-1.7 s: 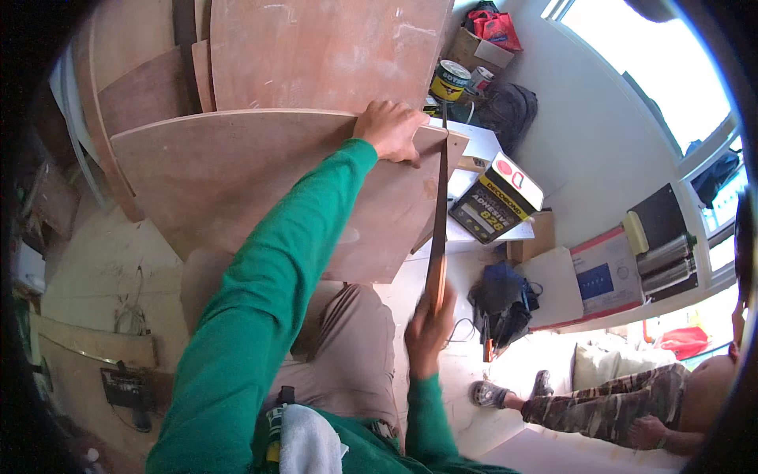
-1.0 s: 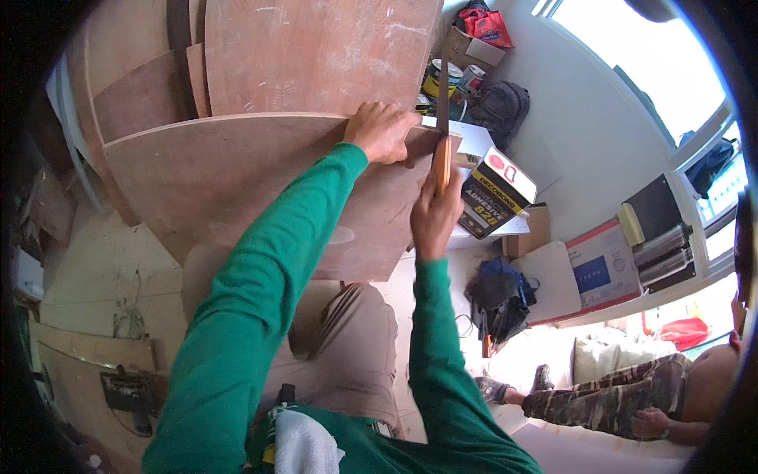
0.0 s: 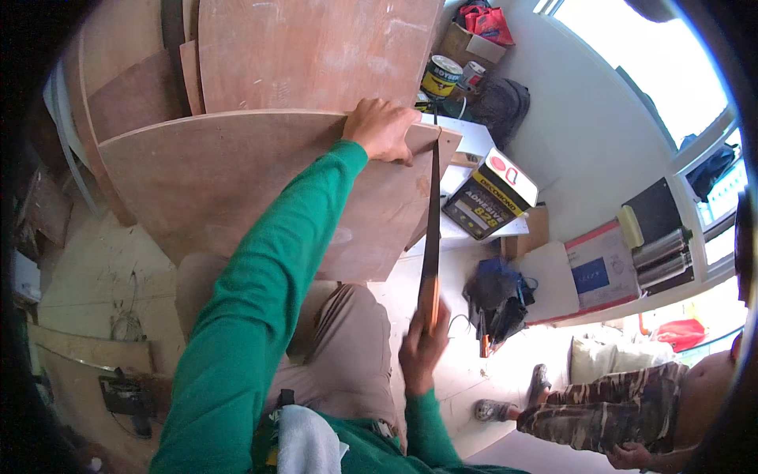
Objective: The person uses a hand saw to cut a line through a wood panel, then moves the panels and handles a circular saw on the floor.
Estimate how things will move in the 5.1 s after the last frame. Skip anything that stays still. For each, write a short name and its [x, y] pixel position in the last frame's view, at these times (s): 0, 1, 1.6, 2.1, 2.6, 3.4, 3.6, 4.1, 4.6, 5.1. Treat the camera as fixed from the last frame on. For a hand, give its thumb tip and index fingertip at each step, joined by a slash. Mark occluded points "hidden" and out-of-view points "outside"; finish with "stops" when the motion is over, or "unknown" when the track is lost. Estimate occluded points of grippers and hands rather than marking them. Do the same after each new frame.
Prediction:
hand saw with orange handle: [432, 255] [432, 229] [430, 212] [434, 167] [438, 140] [431, 268] [435, 198] [434, 263] [427, 252] [421, 149]
large plywood panel: [270, 192] [269, 191] [268, 192] [267, 190] [270, 188] [275, 188] [271, 189] [273, 189] [271, 189] [328, 214]
left hand: [406, 162]/[409, 126] [404, 159]/[403, 126] [402, 158]/[403, 125] [402, 155]/[405, 123] [404, 156]/[406, 120] [407, 157]/[413, 121] [405, 158]/[410, 122] [406, 155]/[411, 119] [402, 156]/[403, 122] [389, 141]/[396, 108]
right hand: [422, 297]/[435, 283] [423, 280]/[438, 266] [423, 264]/[438, 250] [430, 218]/[442, 206] [432, 191]/[444, 179] [420, 328]/[433, 314] [430, 252]/[442, 238] [424, 308]/[436, 294] [418, 303]/[432, 290] [414, 179]/[436, 161]

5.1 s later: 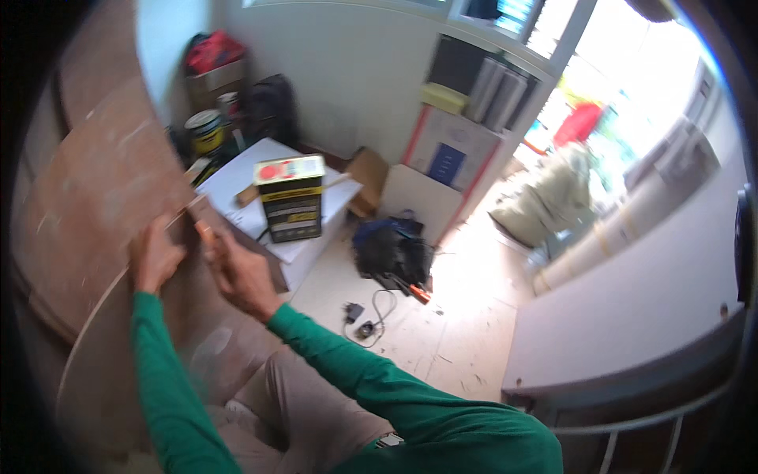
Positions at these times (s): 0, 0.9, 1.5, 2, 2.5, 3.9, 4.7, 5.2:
hand saw with orange handle: [204, 231] [253, 289] [269, 313] [256, 284] [235, 250] [254, 274] [227, 240] [223, 226]
large plywood panel: [195, 338] [202, 332] [195, 330] [177, 330] [165, 337] [152, 355] stops
left hand: [184, 245]/[171, 213] [188, 244]/[171, 216] [192, 249]/[171, 216] [199, 250]/[180, 218] [205, 246]/[187, 218] stops
right hand: [219, 257]/[222, 229] [270, 327]/[271, 297] [284, 347]/[284, 312] [274, 317]/[272, 290] [258, 284]/[259, 264] [286, 312]/[284, 294] [256, 274]/[256, 263] [246, 262]/[251, 253]

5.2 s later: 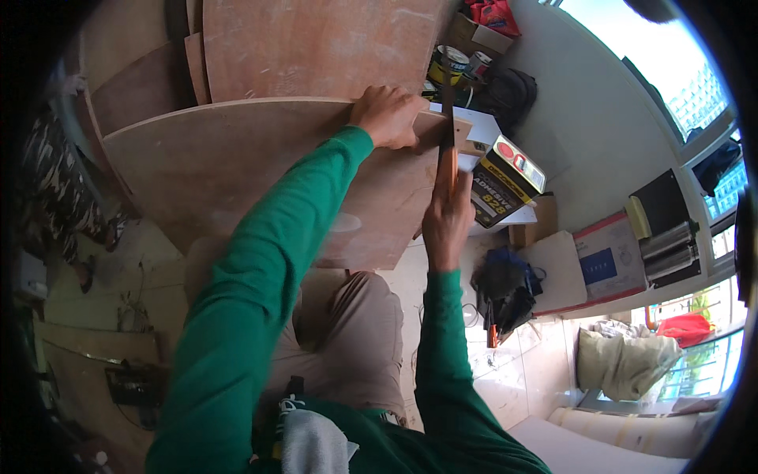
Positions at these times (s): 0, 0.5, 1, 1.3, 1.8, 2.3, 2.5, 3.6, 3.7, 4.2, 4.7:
hand saw with orange handle: [448, 145] [473, 149] [460, 146] [457, 218] [461, 235] [448, 230] [456, 211] [451, 197] [448, 130] [443, 163] [436, 210]
large plywood panel: [278, 178] [275, 181] [254, 175] [255, 173] [257, 168] [248, 178] [251, 178] [262, 189] [273, 181] [295, 183] [277, 179]
left hand: [414, 144]/[413, 114] [418, 142]/[425, 124] [426, 135]/[422, 115] [434, 144]/[428, 114] [429, 146]/[421, 117] [433, 146]/[428, 119] [427, 148]/[421, 123] [422, 142]/[418, 119] [406, 137]/[409, 116] [411, 148]/[420, 110] [411, 144]/[417, 105]
right hand: [441, 187]/[451, 184] [453, 179]/[461, 165] [457, 169]/[471, 158] [458, 245]/[476, 229] [450, 277]/[471, 260] [452, 255]/[475, 235] [454, 220]/[477, 201] [432, 251]/[462, 227] [436, 179]/[454, 166] [434, 220]/[448, 208] [431, 257]/[442, 244]

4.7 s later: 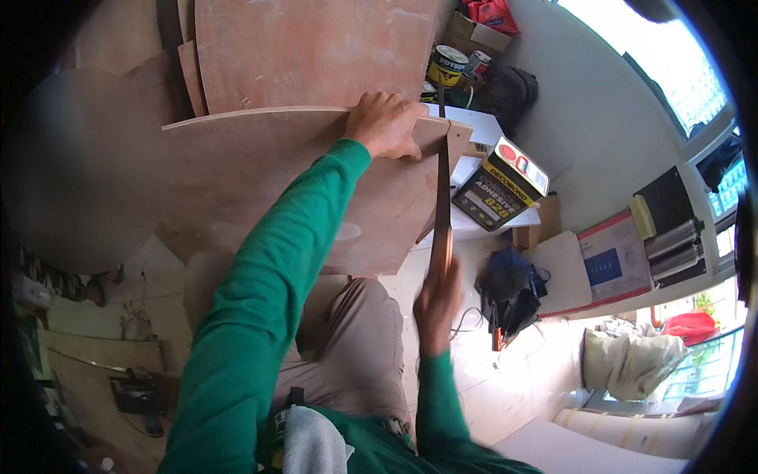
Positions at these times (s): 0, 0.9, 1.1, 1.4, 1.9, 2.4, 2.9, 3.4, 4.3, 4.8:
hand saw with orange handle: [443, 219] [443, 232] [440, 230] [447, 181] [451, 159] [454, 157] [453, 169] [445, 232] [442, 222] [442, 199]
right hand: [437, 267]/[449, 254] [432, 280]/[445, 265] [435, 280]/[448, 265] [440, 229]/[450, 219] [444, 203]/[455, 193] [445, 199]/[454, 196] [443, 225]/[453, 214] [439, 280]/[451, 263] [438, 276]/[449, 262] [435, 247]/[447, 234]

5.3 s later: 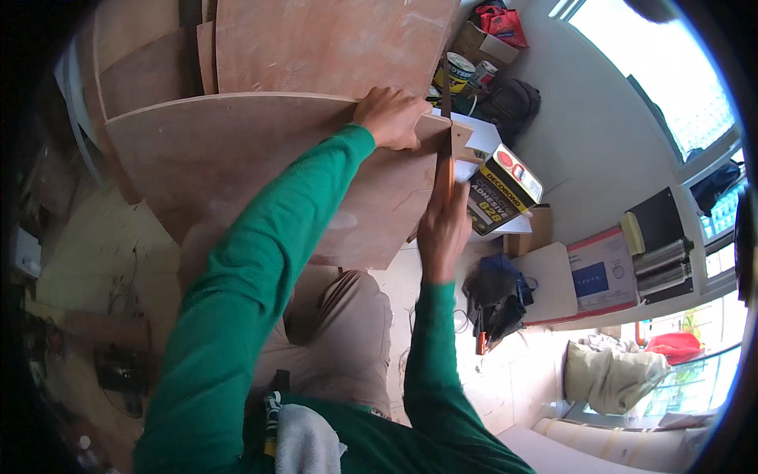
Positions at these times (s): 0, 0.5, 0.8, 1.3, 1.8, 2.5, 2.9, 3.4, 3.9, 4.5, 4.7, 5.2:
hand saw with orange handle: [445, 154] [453, 142] [430, 268] [482, 196] [521, 232] [467, 304] [467, 304] [467, 304] [467, 304] [467, 304] hidden hidden
large plywood panel: [280, 175] [281, 175] [281, 175] [304, 183] [309, 188] [278, 195] [242, 210] [225, 216] [282, 213] [133, 277] [142, 283] [173, 266]
long narrow plywood strip: hidden hidden hidden hidden [366, 279] [366, 279] [366, 279] [362, 292] [358, 305] [378, 258] [399, 272] [436, 269]
left hand: [414, 148]/[417, 114] [416, 148]/[424, 114] [414, 150]/[421, 115] [418, 154]/[425, 115] [404, 149]/[400, 109] [337, 122]/[334, 100] [264, 132]/[245, 101] [282, 175]/[256, 157] [174, 182]/[153, 177] [182, 196]/[158, 202] [195, 205]/[171, 199] [177, 249]/[177, 250]
right hand: [437, 197]/[448, 189] [440, 186]/[451, 180] [418, 311]/[429, 297] [462, 249]/[487, 240] [516, 250]/[528, 245] [440, 250]/[448, 235] [462, 191]/[463, 179] [432, 303]/[437, 295] [357, 340]/[382, 321] [384, 342]/[394, 329] [399, 349]/[406, 339] [473, 352]/[465, 347]

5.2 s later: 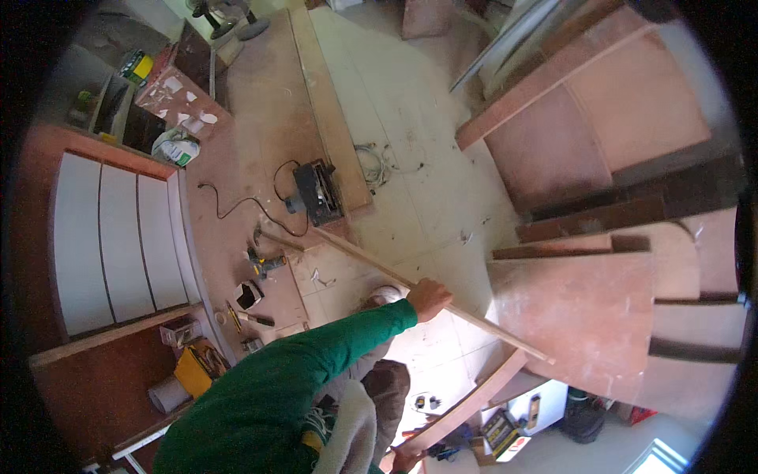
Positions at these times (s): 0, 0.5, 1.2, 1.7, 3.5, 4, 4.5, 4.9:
large plywood panel: [432, 299] [390, 285] [303, 258] [341, 255] [304, 48] [293, 61] [302, 103] [302, 126]
long narrow plywood strip: [462, 411] [468, 397] [474, 163] [419, 19] [316, 65] stops
left hand: [444, 301]/[442, 297] [382, 304]/[389, 291] [259, 320]/[257, 299] [322, 338]/[310, 325] [241, 38]/[232, 51] [240, 71]/[232, 73] [315, 131]/[306, 133] [355, 157]/[349, 161]
right hand: [420, 441]/[420, 434] [418, 408]/[436, 405] [467, 226]/[484, 193] [367, 42]/[405, 23] [366, 44]/[368, 54] [352, 41]/[355, 55] [353, 72]/[357, 83] [350, 90]/[351, 101]

